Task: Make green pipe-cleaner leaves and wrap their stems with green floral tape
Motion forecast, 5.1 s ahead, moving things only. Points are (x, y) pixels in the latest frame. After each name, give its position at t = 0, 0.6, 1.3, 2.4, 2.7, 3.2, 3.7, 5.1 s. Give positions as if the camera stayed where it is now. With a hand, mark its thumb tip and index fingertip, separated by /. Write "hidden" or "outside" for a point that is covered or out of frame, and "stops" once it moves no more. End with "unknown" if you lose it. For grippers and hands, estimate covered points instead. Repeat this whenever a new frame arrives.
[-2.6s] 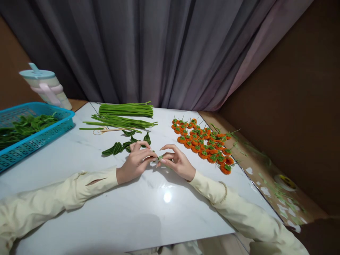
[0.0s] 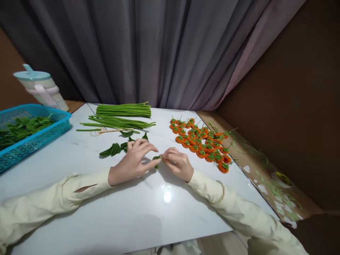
green pipe-cleaner leaf: (157, 161) (154, 173) (155, 161) (149, 168) (152, 166) (157, 166) (148, 177) (157, 153)
left hand: (158, 159)/(158, 154) (157, 165)/(155, 167) (159, 180)/(159, 182) (154, 166)/(153, 171) (155, 162)/(154, 167) (154, 160)/(156, 164) (154, 166)/(152, 173) (152, 160)/(160, 162)
right hand: (163, 158)/(160, 161) (162, 163)/(157, 167) (156, 166)/(158, 169) (156, 170)/(157, 174) (160, 165)/(156, 168) (157, 164)/(158, 167) (159, 168)/(154, 170) (161, 161)/(160, 161)

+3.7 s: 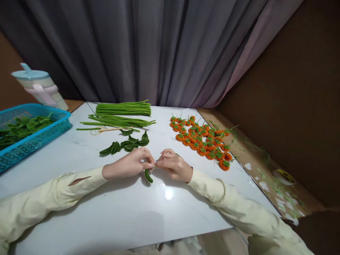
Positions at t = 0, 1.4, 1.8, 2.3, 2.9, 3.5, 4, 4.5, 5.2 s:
green pipe-cleaner leaf: (148, 175) (156, 151) (157, 147) hidden hidden hidden (150, 166) (152, 169) (154, 171)
left hand: (154, 164)/(151, 171) (152, 158)/(160, 160) (152, 156)/(160, 157) (154, 154)/(154, 157) (151, 155)/(154, 159) (157, 157)/(155, 164) (157, 152)/(154, 162) (159, 155)/(154, 167) (160, 157)/(153, 168)
right hand: (159, 166)/(154, 168) (161, 159)/(160, 159) (159, 160)/(159, 161) (157, 159)/(156, 162) (158, 161)/(156, 163) stops

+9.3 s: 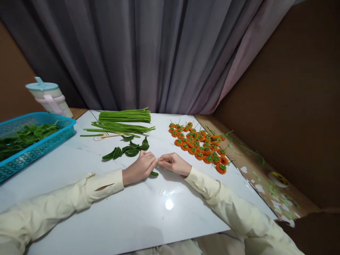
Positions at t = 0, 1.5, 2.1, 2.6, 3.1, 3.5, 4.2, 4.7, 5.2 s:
green pipe-cleaner leaf: (154, 174) (153, 171) (148, 163) (157, 151) (159, 159) (158, 161) (158, 153) (158, 158) (161, 158)
left hand: (157, 160)/(154, 168) (156, 159)/(152, 166) (150, 150)/(146, 159) (149, 147)/(156, 150) (149, 155)/(149, 155) (151, 155)/(153, 156) (152, 153)/(151, 158) (151, 152)/(150, 157) (158, 161)/(154, 167)
right hand: (158, 162)/(157, 166) (157, 162)/(157, 166) (164, 154)/(159, 155) (164, 147)/(161, 149) (159, 156)/(162, 157) (160, 159)/(161, 159) (162, 160)/(157, 159) (157, 162)/(156, 157) (163, 160)/(160, 164)

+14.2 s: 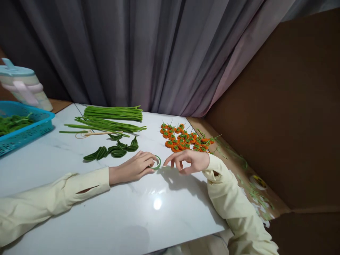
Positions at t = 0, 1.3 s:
green floral tape roll: (155, 162) (166, 182)
left hand: (155, 170)/(154, 170) (140, 159)/(134, 167)
right hand: (180, 175)/(185, 174) (137, 169)/(136, 167)

